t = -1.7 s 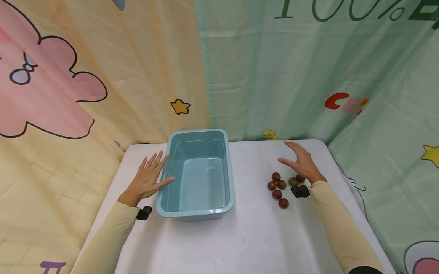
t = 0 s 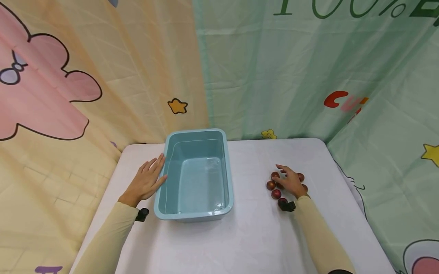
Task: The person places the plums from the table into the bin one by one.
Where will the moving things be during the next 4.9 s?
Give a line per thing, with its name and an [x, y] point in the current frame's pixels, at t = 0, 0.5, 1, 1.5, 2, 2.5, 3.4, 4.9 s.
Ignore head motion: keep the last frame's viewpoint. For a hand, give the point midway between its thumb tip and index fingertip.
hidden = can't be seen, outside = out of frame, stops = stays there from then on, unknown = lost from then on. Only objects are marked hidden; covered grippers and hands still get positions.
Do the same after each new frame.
red plum: [274, 175] [274, 175] [274, 177] [273, 177] [273, 175] [274, 174] [267, 165] [246, 155]
right hand: [275, 173] [274, 175] [273, 177] [273, 177] [272, 175] [272, 174] [264, 164] [243, 152]

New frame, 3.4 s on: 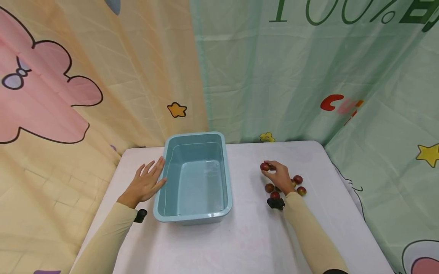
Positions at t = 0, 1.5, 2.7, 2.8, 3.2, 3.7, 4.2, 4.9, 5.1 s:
red plum: [265, 167] [244, 154] [219, 151] [217, 151] [211, 151] [204, 152] [204, 179] stops
right hand: [263, 167] [241, 154] [216, 151] [215, 150] [209, 151] [203, 152] [202, 154] [208, 151] [212, 151]

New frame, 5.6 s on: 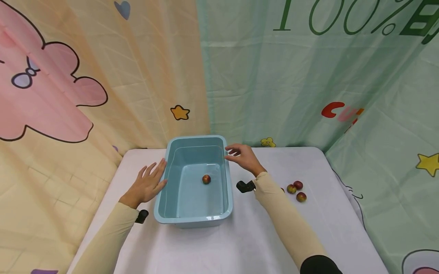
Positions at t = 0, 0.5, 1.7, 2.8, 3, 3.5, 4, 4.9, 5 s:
right hand: [223, 153] [236, 156] [259, 163] [267, 180] [266, 184] [266, 191] stops

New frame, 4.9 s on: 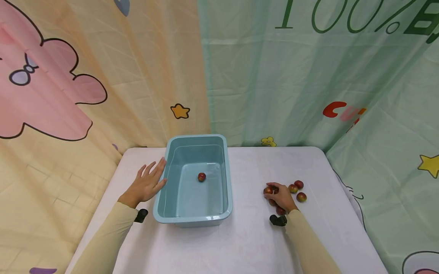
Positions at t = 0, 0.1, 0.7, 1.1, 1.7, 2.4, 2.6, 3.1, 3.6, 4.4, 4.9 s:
red plum: [268, 191] [267, 191] [263, 189] [260, 185] [254, 177] [244, 164] [242, 161] [232, 154] [220, 155] [210, 175] [210, 175]
right hand: [266, 191] [265, 191] [260, 188] [257, 185] [251, 176] [241, 163] [238, 160] [227, 153] [215, 155] [209, 157] [215, 156]

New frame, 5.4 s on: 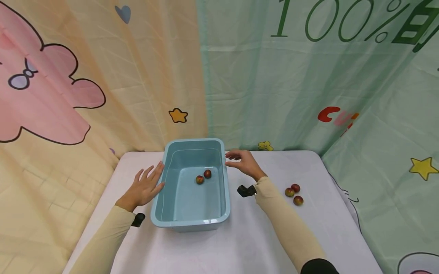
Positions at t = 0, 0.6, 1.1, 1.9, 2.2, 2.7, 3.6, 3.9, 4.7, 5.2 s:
right hand: [223, 160] [233, 164] [241, 169] [256, 176] [261, 179] [270, 186] [275, 197] stops

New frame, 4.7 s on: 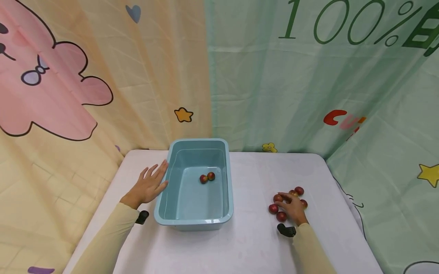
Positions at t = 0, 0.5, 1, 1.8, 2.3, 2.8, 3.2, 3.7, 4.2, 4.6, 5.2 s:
red plum: [278, 199] [276, 197] [273, 192] [258, 183] [252, 177] [246, 171] [240, 161] [229, 152] [216, 152] [212, 182] [212, 182]
right hand: [277, 200] [276, 198] [271, 193] [256, 183] [249, 177] [243, 171] [237, 162] [226, 152] [212, 153] [209, 154] [220, 153]

